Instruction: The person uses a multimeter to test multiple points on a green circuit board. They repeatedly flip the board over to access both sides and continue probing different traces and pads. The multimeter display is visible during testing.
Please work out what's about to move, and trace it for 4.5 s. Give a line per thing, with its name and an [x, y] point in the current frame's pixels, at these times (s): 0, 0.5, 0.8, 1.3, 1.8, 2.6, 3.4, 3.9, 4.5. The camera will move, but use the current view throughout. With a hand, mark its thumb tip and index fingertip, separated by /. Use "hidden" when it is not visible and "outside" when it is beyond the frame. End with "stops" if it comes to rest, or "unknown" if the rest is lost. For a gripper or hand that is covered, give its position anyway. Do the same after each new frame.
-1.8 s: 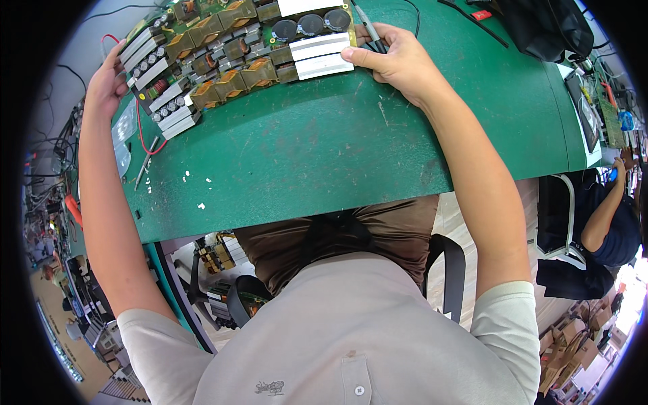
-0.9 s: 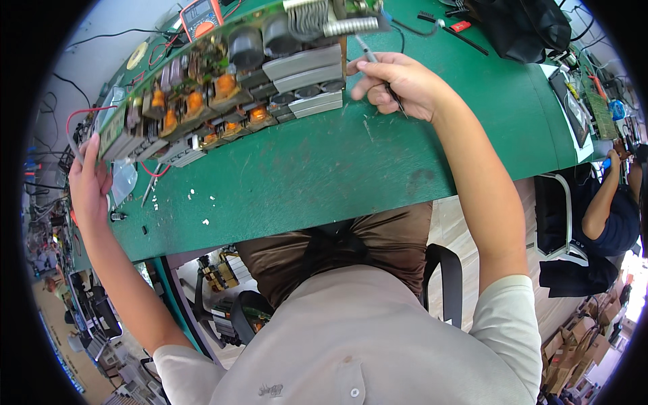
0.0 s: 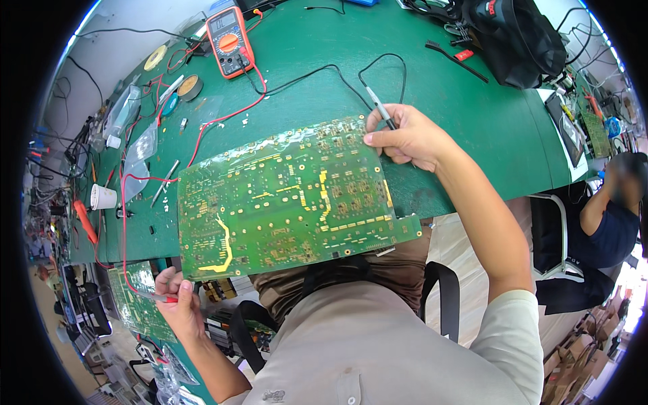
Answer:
red multimeter probe: [162, 298] [168, 295] [100, 278] [215, 152] [261, 164] [271, 165] [310, 159] [305, 158] [296, 203]
black multimeter probe: [382, 109] [384, 118] [450, 63] [398, 86] [386, 127] [385, 129] [379, 131] [376, 124] [368, 117]
left hand: [188, 280]/[171, 269] [182, 286]/[176, 278] [85, 268]/[91, 258] [236, 149]/[255, 153] [296, 169]/[299, 156] [301, 173]/[304, 158] [317, 167]/[321, 157] [312, 170]/[317, 160] [318, 190]/[327, 168]
right hand: [365, 141]/[370, 130] [379, 132]/[382, 134] [457, 34]/[437, 57] [383, 86]/[367, 105] [359, 140]/[356, 142] [353, 145]/[354, 147] [350, 154]/[350, 148] [347, 141]/[348, 139] [342, 137]/[345, 139]

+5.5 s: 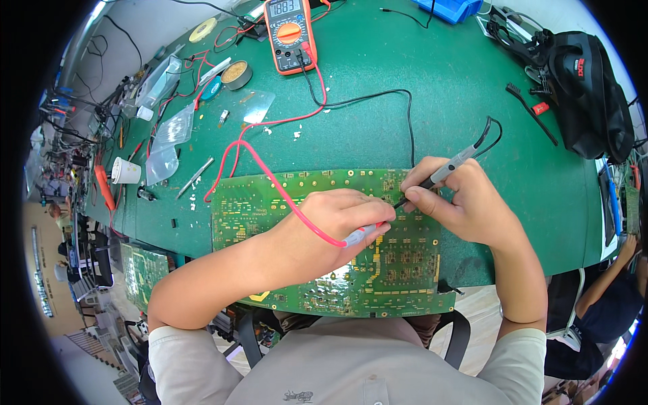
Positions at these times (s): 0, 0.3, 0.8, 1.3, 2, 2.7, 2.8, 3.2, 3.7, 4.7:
red multimeter probe: [367, 232] [363, 234] [339, 237] [328, 231] [336, 245] [346, 272] [349, 254] [375, 237] [353, 262] [352, 278]
black multimeter probe: [441, 173] [443, 175] [450, 186] [465, 178] [465, 189] [462, 188] [461, 186] [459, 190] [461, 186] [458, 182]
left hand: [377, 232]/[392, 217] [378, 233]/[394, 217] [367, 230]/[381, 216] [363, 230]/[376, 212] [364, 236]/[387, 217] [376, 236]/[391, 222] [380, 234]/[392, 219] [386, 236]/[401, 218] [374, 240]/[390, 225] [378, 242]/[395, 225]
right hand: [410, 192]/[419, 200] [411, 194]/[410, 191] [420, 190]/[422, 194] [428, 192]/[430, 194] [423, 204]/[428, 198] [425, 203]/[424, 200] [425, 204]/[424, 201] [427, 202]/[424, 201] [427, 198]/[427, 198] [423, 199]/[424, 196]

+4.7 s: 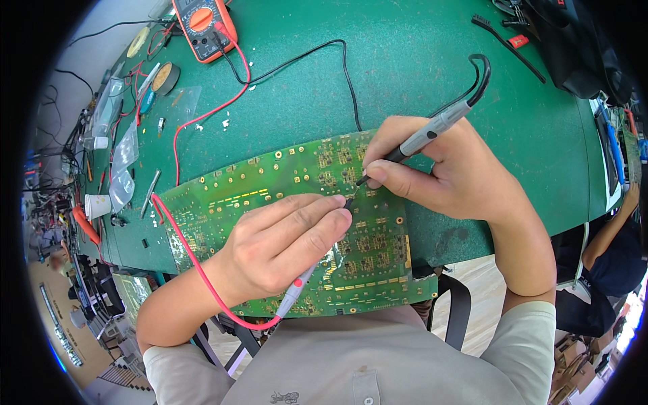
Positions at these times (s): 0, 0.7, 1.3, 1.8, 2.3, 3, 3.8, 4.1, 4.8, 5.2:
red multimeter probe: [302, 280] [319, 234] [322, 250] [302, 280] [300, 287] [313, 280] [332, 256] [320, 291] stops
black multimeter probe: [417, 141] [416, 144] [428, 153] [438, 134] [438, 137] [434, 141] [444, 148] [433, 141] stops
left hand: [330, 230]/[342, 209] [342, 222]/[358, 198] [339, 224]/[352, 204] [332, 229]/[342, 212] [337, 228]/[345, 213] [341, 228]/[353, 205] [350, 227]/[359, 201] [346, 234]/[359, 216] [349, 227]/[363, 212] [347, 228]/[362, 212]
right hand: [371, 171]/[373, 167] [376, 167]/[388, 170] [380, 173]/[376, 172] [389, 158]/[395, 161] [391, 163]/[395, 165] [393, 167]/[393, 167] [391, 167]/[396, 163] [389, 163]/[392, 163] [389, 166]/[391, 165] [389, 169]/[390, 165]

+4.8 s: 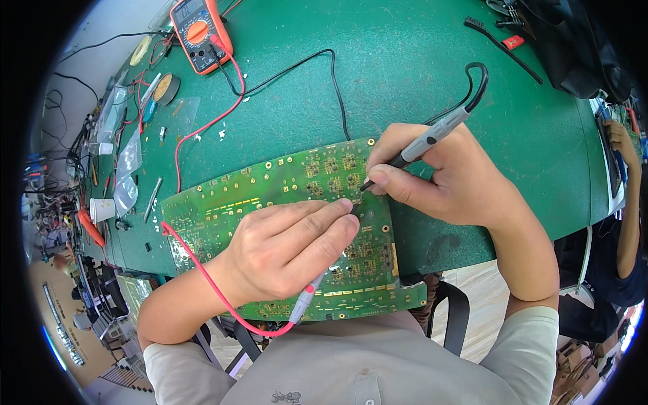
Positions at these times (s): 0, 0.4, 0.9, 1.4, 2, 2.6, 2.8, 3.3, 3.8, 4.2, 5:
red multimeter probe: [309, 292] [305, 293] [304, 281] [337, 244] [335, 271] [320, 295] [258, 239] [237, 158] [236, 162] [238, 169] [279, 176]
black multimeter probe: [417, 148] [416, 148] [412, 143] [419, 145] [419, 147] [429, 129] [431, 105] [391, 113] [389, 108] [388, 109] [380, 107]
left hand: [337, 234]/[349, 220] [335, 235]/[348, 220] [335, 232]/[350, 211] [345, 227]/[359, 208] [341, 232]/[356, 211] [337, 244]/[347, 225] [289, 211]/[294, 183] [271, 159]/[285, 152] [274, 163]/[285, 155] [275, 168]/[287, 158] [298, 179]/[302, 161]
right hand: [374, 174]/[376, 173] [374, 177]/[375, 174] [376, 173]/[377, 172] [380, 171]/[384, 170] [378, 176]/[381, 172] [389, 141]/[391, 146] [379, 118]/[377, 131] [341, 130]/[348, 136] [338, 127]/[349, 141] [339, 128]/[349, 140] [336, 131]/[343, 137]

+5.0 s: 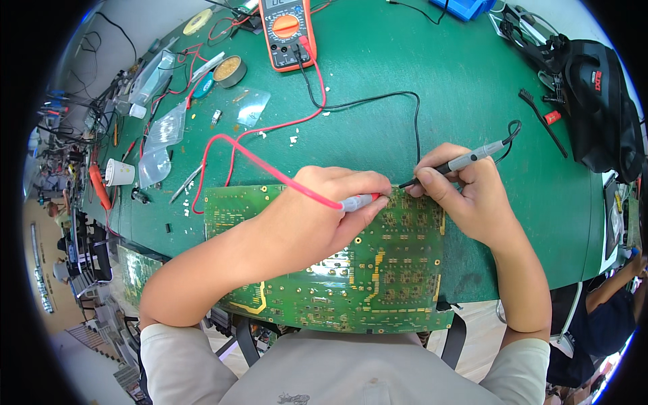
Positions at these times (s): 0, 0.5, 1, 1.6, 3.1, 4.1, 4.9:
red multimeter probe: [362, 200] [358, 206] [346, 216] [339, 254] [346, 249] [344, 256] [361, 231]
left hand: [380, 208]/[386, 193] [379, 209]/[385, 195] [371, 215]/[380, 200] [370, 223]/[385, 205] [374, 219]/[390, 205] [371, 217]/[392, 205] [381, 214]/[396, 200]
right hand: [417, 174]/[417, 179] [415, 172]/[419, 178] [414, 168]/[419, 178] [412, 168]/[417, 176] [423, 168]/[424, 173] [426, 167]/[429, 176] [426, 168]/[432, 178]

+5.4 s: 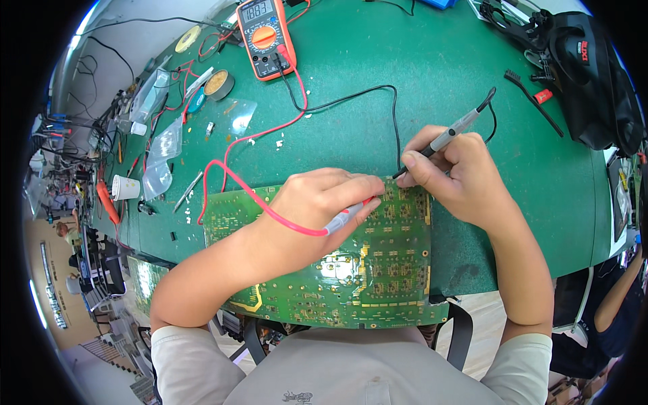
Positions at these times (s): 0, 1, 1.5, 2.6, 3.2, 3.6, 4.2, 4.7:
red multimeter probe: [348, 214] [341, 241] [362, 212] [337, 242] [336, 244] [336, 244] [344, 249] [365, 239]
black multimeter probe: [439, 142] [430, 134] [434, 137] [453, 136] [452, 134] [453, 133] [443, 128] [451, 135]
left hand: [367, 207]/[376, 192] [372, 213]/[386, 195] [381, 204]/[391, 190] [370, 213]/[384, 196] [369, 212]/[385, 194] [369, 212]/[387, 194] [372, 208]/[389, 195] [376, 207]/[390, 195]
right hand: [403, 157]/[410, 166] [402, 157]/[405, 163] [399, 155]/[406, 161] [418, 150]/[421, 156] [418, 147]/[420, 155] [418, 147]/[419, 155] [415, 151]/[421, 158] [418, 151]/[423, 160]

